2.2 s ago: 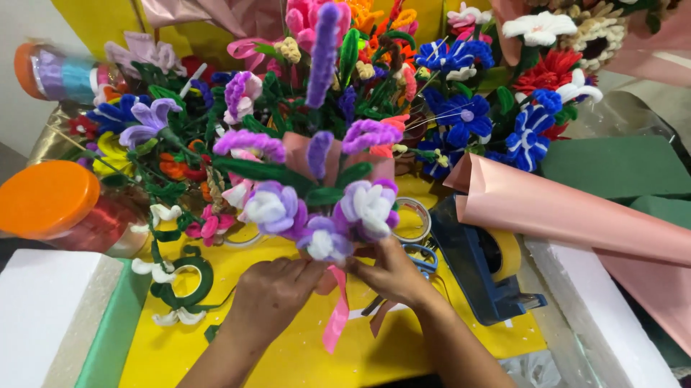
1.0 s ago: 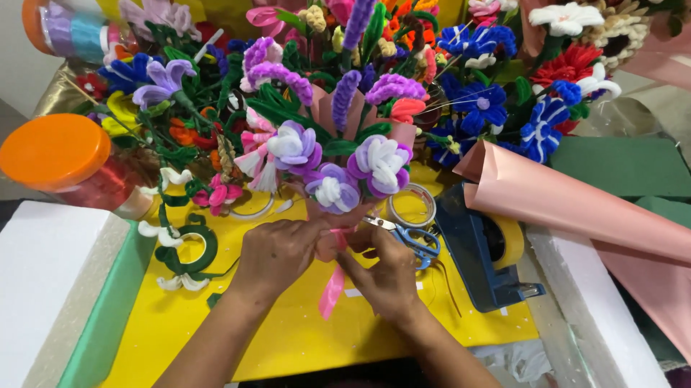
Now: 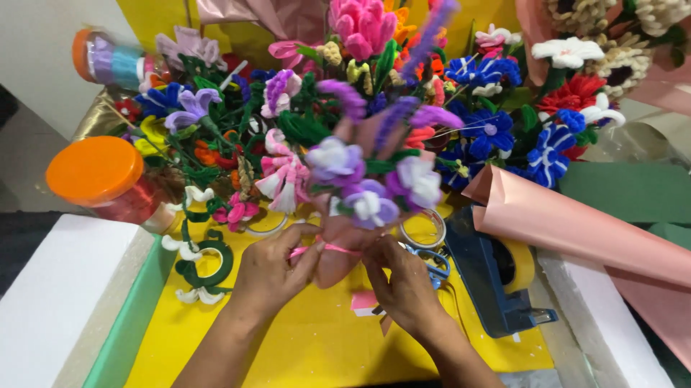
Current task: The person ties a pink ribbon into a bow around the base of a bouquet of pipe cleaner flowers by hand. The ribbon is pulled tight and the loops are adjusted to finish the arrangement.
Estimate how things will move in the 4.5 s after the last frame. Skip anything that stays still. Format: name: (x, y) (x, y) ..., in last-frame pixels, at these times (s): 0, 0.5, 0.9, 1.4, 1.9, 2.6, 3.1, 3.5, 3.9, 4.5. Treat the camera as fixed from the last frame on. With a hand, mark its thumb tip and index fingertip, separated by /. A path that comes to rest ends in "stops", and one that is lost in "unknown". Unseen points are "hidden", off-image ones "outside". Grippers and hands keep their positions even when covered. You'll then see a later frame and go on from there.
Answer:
purple and white pipe cleaner bouquet in pink wrap: (367, 181) (331, 185) (330, 186) (331, 189) (328, 183) (332, 185) (331, 184) (333, 182) (320, 181) (316, 182)
pink satin ribbon: (329, 248) (333, 253) (329, 252) (337, 254) (332, 250) (333, 252) (338, 257) (350, 252) (355, 248) (350, 252)
left hand: (321, 246)/(317, 234) (318, 253)/(312, 252) (311, 251)/(312, 255) (329, 254)/(323, 256) (317, 251)/(318, 257) (326, 254)/(329, 257) (333, 266)/(329, 274) (341, 270)/(340, 273) (340, 265)/(348, 259) (341, 261)/(346, 255)
right hand: (368, 259)/(371, 259) (369, 257)/(366, 258) (358, 256)/(357, 249) (359, 259)/(366, 260) (369, 248)/(368, 253) (371, 244)/(370, 247) (371, 246)/(367, 249) (368, 247)/(369, 257) (358, 249)/(370, 249) (353, 254)/(349, 253)

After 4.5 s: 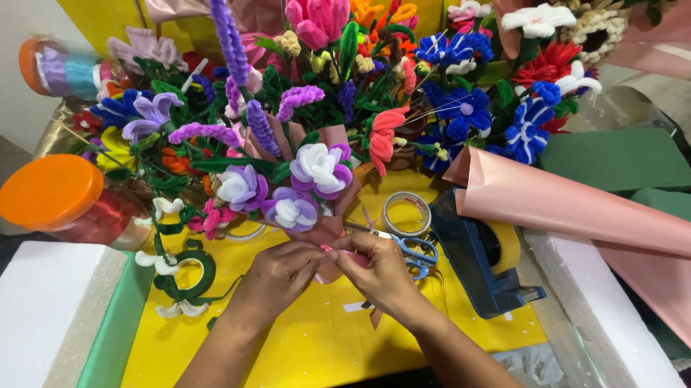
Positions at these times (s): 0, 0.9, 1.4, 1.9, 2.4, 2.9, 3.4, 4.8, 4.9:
left hand: (320, 260)/(325, 253) (319, 262)/(311, 249) (315, 257)/(312, 240) (313, 258)/(312, 245) (317, 260)/(313, 241) (317, 262)/(308, 248) (320, 262)/(302, 239) (318, 256)/(304, 234) (318, 256)/(303, 224)
right hand: (331, 252)/(328, 251) (324, 259)/(316, 253) (324, 260)/(326, 253) (331, 251)/(331, 255) (333, 252)/(332, 257) (324, 258)/(324, 254) (326, 252)/(350, 254) stops

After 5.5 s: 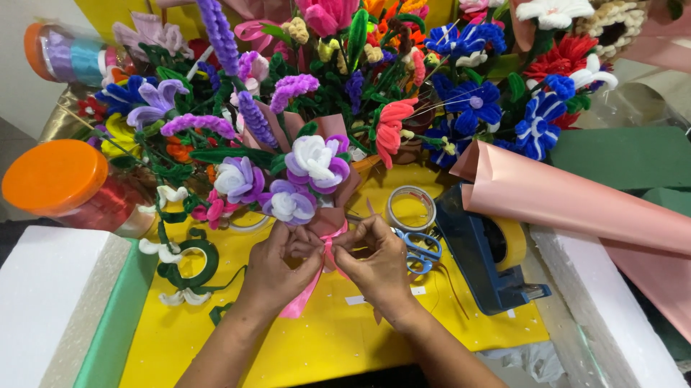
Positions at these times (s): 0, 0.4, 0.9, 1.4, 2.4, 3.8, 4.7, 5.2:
left hand: (320, 252)/(306, 239) (319, 250)/(309, 241) (317, 248)/(306, 243) (319, 251)/(309, 242) (318, 247)/(310, 242) (323, 254)/(318, 233) (325, 247)/(325, 234) (327, 247)/(325, 234)
right hand: (332, 250)/(353, 243) (333, 247)/(347, 239) (328, 247)/(329, 240) (332, 249)/(332, 242) (334, 250)/(336, 249) (337, 244)/(333, 237) (339, 236)/(339, 235) (350, 234)/(346, 236)

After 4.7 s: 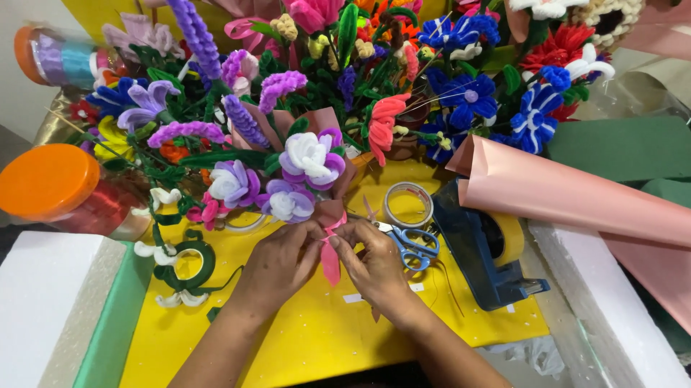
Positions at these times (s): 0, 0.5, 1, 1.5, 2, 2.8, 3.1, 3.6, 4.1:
purple and white pipe cleaner bouquet in pink wrap: (279, 174) (277, 174) (271, 174) (258, 179) (291, 173) (281, 174) (277, 173) (271, 172) (270, 172)
pink satin ribbon: (328, 239) (332, 239) (334, 237) (336, 231) (336, 239) (329, 252) (324, 255) (316, 241) (315, 243)
left hand: (320, 247)/(320, 234) (322, 247)/(320, 234) (325, 242)/(322, 232) (320, 240)/(321, 232) (315, 247)/(326, 245) (311, 246)/(310, 244) (310, 247)/(308, 241) (304, 245)/(306, 239) (304, 247)/(307, 237)
right hand: (333, 236)/(333, 235) (345, 233)/(341, 235) (347, 233)/(342, 237) (345, 229)/(348, 232) (345, 233)/(344, 234) (327, 239)/(319, 235) (318, 251)/(315, 236) (326, 242)/(319, 242) (321, 249)/(315, 243)

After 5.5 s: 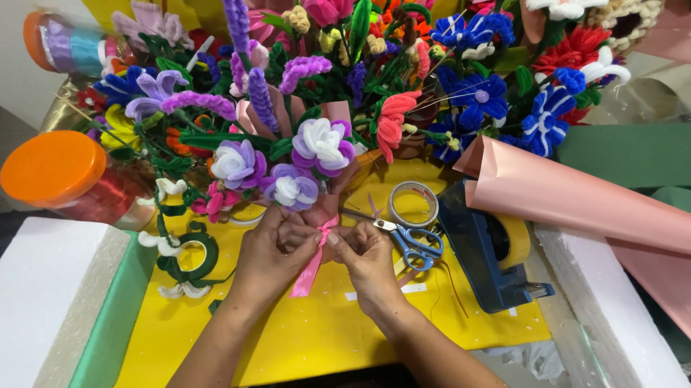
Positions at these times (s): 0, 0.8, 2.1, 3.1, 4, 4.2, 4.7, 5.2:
left hand: (316, 239)/(298, 226) (318, 240)/(310, 248) (310, 239)/(308, 241) (309, 238)/(311, 236) stops

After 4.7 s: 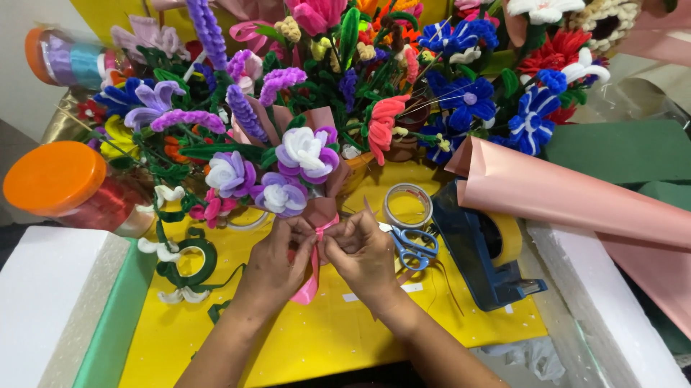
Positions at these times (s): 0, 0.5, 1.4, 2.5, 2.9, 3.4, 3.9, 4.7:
purple and white pipe cleaner bouquet in pink wrap: (274, 170) (274, 171) (274, 171) (301, 171) (297, 178) (303, 184) (319, 185) (305, 191)
pink satin ribbon: (318, 234) (319, 234) (311, 236) (316, 260) (315, 267) (317, 271) (322, 258) (318, 261)
left hand: (313, 241)/(305, 231) (316, 239)/(306, 232) (284, 248)/(267, 225) (308, 267)/(293, 212) (304, 265)/(300, 220) (308, 274)/(301, 224) (311, 263)/(304, 218) (313, 265)/(275, 237)
right hand: (324, 241)/(342, 240) (330, 237)/(342, 248) (333, 237)/(334, 229) (331, 257)/(328, 252) (344, 267)/(334, 265) (347, 269)/(340, 260) (347, 255)/(347, 257) (325, 269)/(331, 267)

